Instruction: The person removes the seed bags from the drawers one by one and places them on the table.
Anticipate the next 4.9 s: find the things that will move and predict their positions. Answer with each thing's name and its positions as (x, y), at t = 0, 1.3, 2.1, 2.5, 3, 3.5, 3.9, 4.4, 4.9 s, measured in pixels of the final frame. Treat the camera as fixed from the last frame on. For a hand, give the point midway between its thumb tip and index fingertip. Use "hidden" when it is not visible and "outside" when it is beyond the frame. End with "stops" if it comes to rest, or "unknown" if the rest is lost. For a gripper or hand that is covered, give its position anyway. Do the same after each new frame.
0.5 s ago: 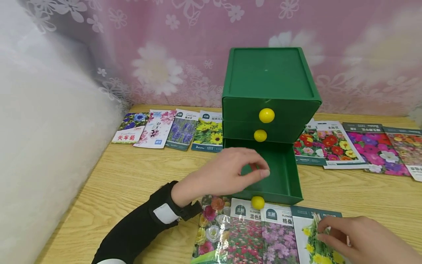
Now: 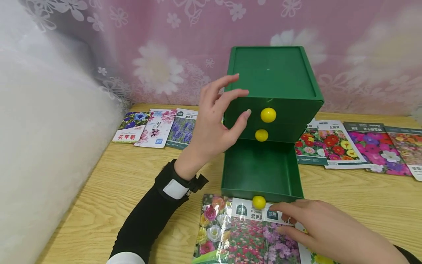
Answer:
green plastic drawer with yellow knob: (260, 176) (259, 174) (261, 169) (262, 165) (261, 164) (261, 162) (260, 158) (260, 156) (259, 152)
right hand: (275, 221) (254, 209) (258, 196) (259, 191) (257, 188) (255, 185) (256, 179) (258, 175) (263, 168)

